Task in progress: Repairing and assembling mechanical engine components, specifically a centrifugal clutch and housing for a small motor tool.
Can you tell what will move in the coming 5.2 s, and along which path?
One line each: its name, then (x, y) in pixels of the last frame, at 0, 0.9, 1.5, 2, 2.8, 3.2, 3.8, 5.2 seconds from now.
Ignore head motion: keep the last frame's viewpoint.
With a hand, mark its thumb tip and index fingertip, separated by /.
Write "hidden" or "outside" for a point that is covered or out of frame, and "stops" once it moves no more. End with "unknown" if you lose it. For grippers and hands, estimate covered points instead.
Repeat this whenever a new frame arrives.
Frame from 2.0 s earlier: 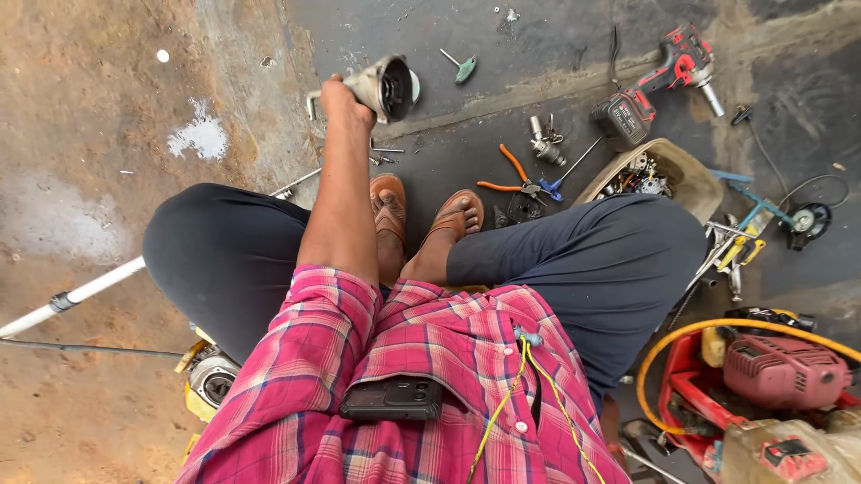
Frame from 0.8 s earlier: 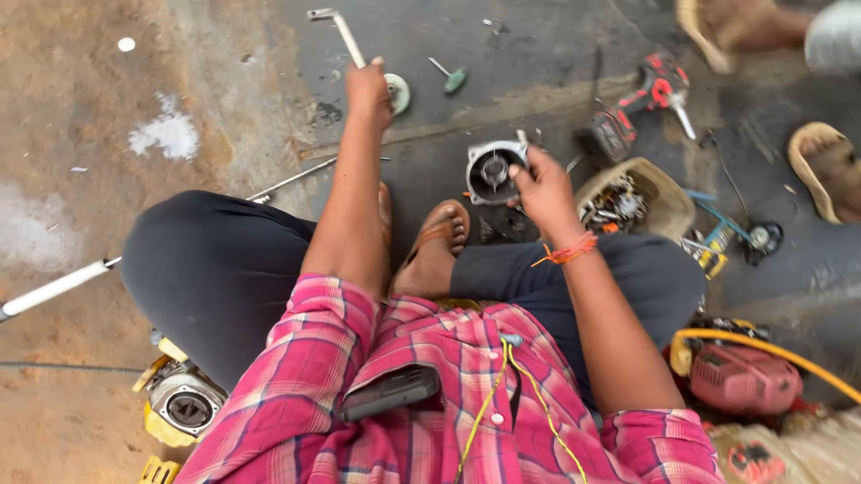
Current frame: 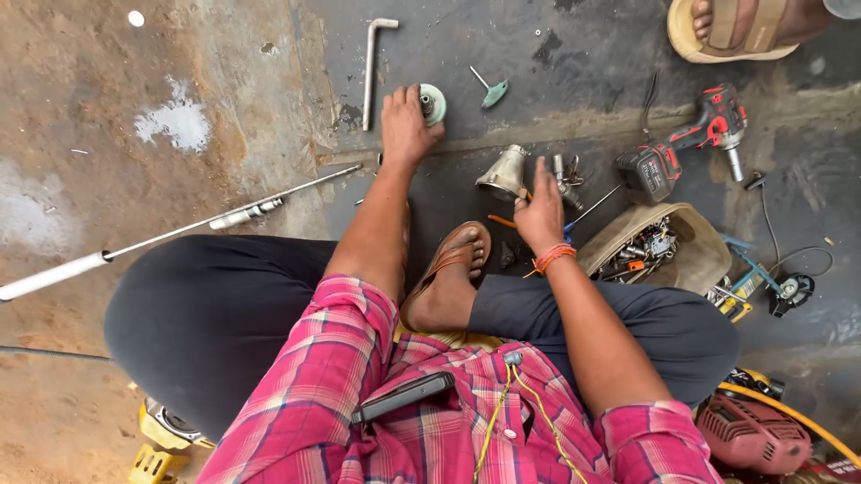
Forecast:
pale green clutch drum: (428, 104) outside outside outside hidden hidden hidden hidden
black-framed eyeglasses: hidden hidden hidden hidden hidden hidden outside (631, 464)
left hand: (436, 129)/(416, 89) outside outside outside outside outside outside (565, 463)/(587, 435)
right hand: (520, 200)/(540, 155) outside outside outside (659, 374)/(723, 368) (671, 376)/(720, 375) (644, 376)/(694, 362) (691, 458)/(698, 458)

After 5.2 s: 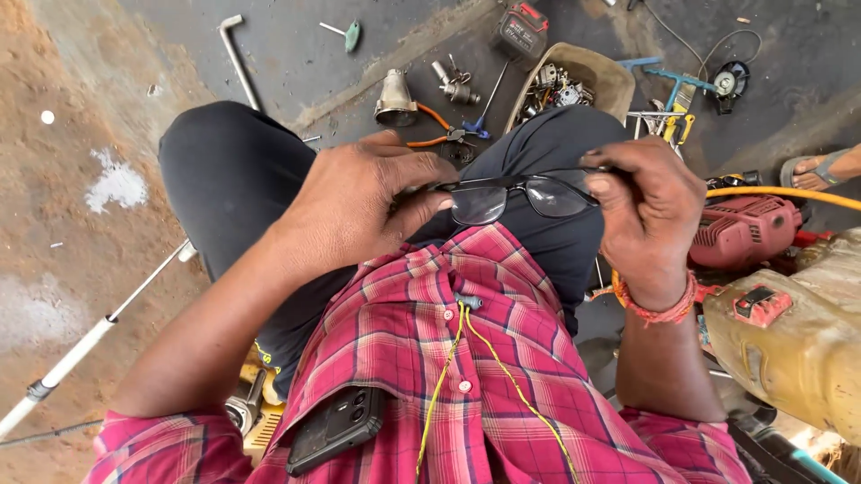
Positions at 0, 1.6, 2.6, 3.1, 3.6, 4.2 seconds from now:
pale green clutch drum: hidden hidden (502, 167) (497, 176) (498, 183) (492, 151)
left hand: (444, 208)/(448, 173) (6, 201)/(143, 197) (496, 190)/(497, 156) (500, 196)/(500, 161) (506, 204)/(500, 167) (500, 191)/(502, 152)
right hand: (584, 174)/(587, 169) (551, 172)/(510, 136) (550, 142)/(488, 129) (539, 149)/(485, 152) (524, 147)/(478, 153) (540, 120)/(479, 124)

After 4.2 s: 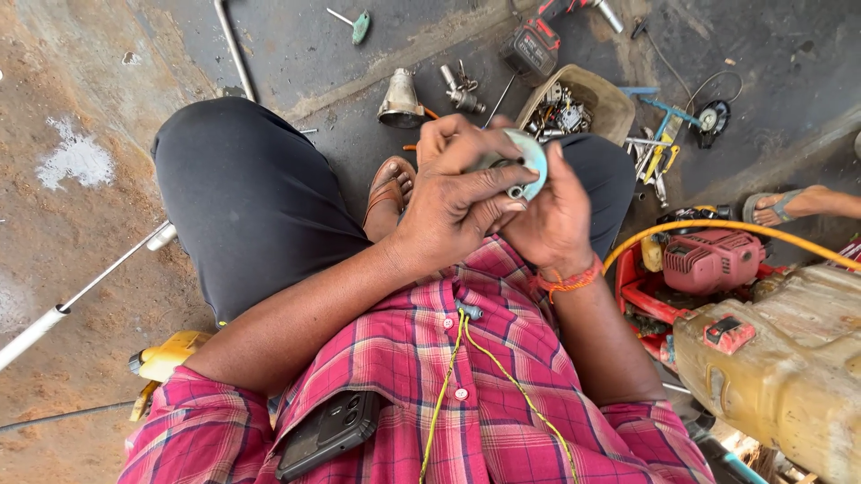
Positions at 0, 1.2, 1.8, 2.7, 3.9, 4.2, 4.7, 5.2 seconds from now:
pale green clutch drum: (515, 167) (542, 162) (339, 126) (297, 148) (258, 141) (262, 143) (249, 155) (273, 159)
long thin steel drive shaft: (118, 262) (118, 262) (118, 262) (78, 269) (80, 286) (83, 286) (86, 288) (91, 289)
left hand: (524, 210)/(535, 173) (206, 109)/(178, 61) (267, 205)/(258, 197) (219, 199)/(212, 212) (224, 204)/(218, 215) (226, 204)/(219, 214) (232, 205)/(222, 209) (239, 202)/(238, 198)
right hand: (562, 141)/(499, 135) (574, 194)/(558, 141) (354, 131)/(336, 93) (304, 153)/(291, 123) (278, 162)/(244, 114) (273, 161)/(252, 116) (272, 181)/(236, 134) (263, 151)/(272, 144)

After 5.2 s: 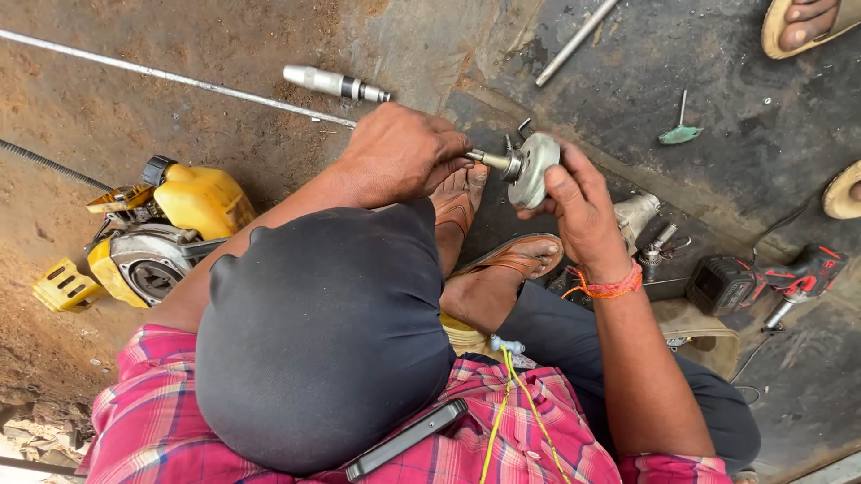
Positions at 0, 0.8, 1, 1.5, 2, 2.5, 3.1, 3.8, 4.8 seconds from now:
pale green clutch drum: (533, 169) (527, 169) (528, 167) (601, 187) (594, 211) (602, 227) (619, 266) (727, 441) (687, 467)
long thin steel drive shaft: (235, 94) (237, 95) (242, 95) (246, 96) (298, 87) (311, 100) (246, 53) stops
left hand: (463, 166)/(458, 150) (466, 169)/(453, 152) (471, 173)/(450, 156) (477, 172)/(446, 152) (465, 142)/(458, 129) (437, 146)/(439, 138) (446, 109)/(438, 99) outside outside
right hand: (552, 176)/(536, 140) (545, 181)/(559, 130) (527, 205)/(561, 107) (598, 213)/(621, 147) (631, 239)/(614, 175) (649, 242)/(615, 186) (673, 279)/(622, 228) (780, 470)/(764, 406) (716, 448)/(688, 420)

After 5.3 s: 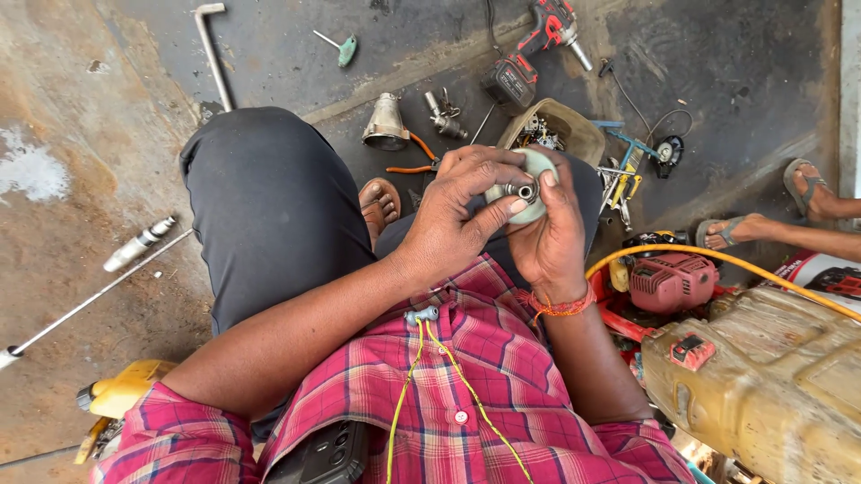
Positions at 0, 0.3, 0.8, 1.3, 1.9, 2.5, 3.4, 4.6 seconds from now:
pale green clutch drum: (526, 186) (555, 170) (565, 162) (549, 153) (502, 167) (499, 190) (355, 135) (334, 214)
long thin steel drive shaft: (108, 288) (108, 288) (108, 288) (108, 288) (108, 288) (108, 288) (108, 288) (178, 302)
white shaft tube: (8, 356) (8, 356) (8, 356) (8, 356) (8, 356) (8, 356) (8, 356) outside
left hand: (520, 208)/(523, 182) (514, 204)/(527, 177) (515, 206)/(520, 192) (517, 205)/(518, 186) (518, 205)/(519, 171) (512, 200)/(515, 174) outside (21, 434)/(50, 390)
right hand: (554, 175)/(534, 152) (561, 182)/(584, 143) (564, 189)/(600, 147) (562, 180)/(586, 133) (529, 167)/(503, 141) (512, 178)/(484, 160) (358, 126)/(352, 108) (249, 269)/(256, 252)

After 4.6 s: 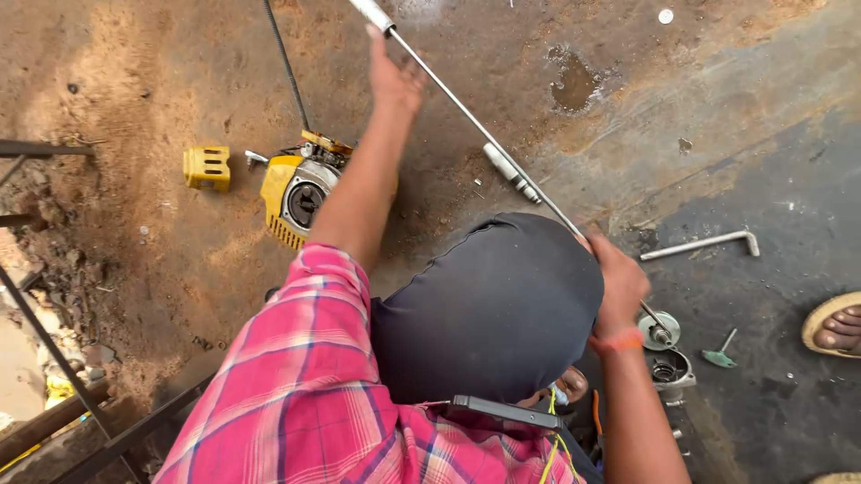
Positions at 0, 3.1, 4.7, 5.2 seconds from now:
long thin steel drive shaft: (518, 168) (641, 203) hidden (546, 131)
white shaft tube: (371, 12) outside stops
left hand: (369, 29)/(394, 39) (510, 9)/(523, 6) unknown

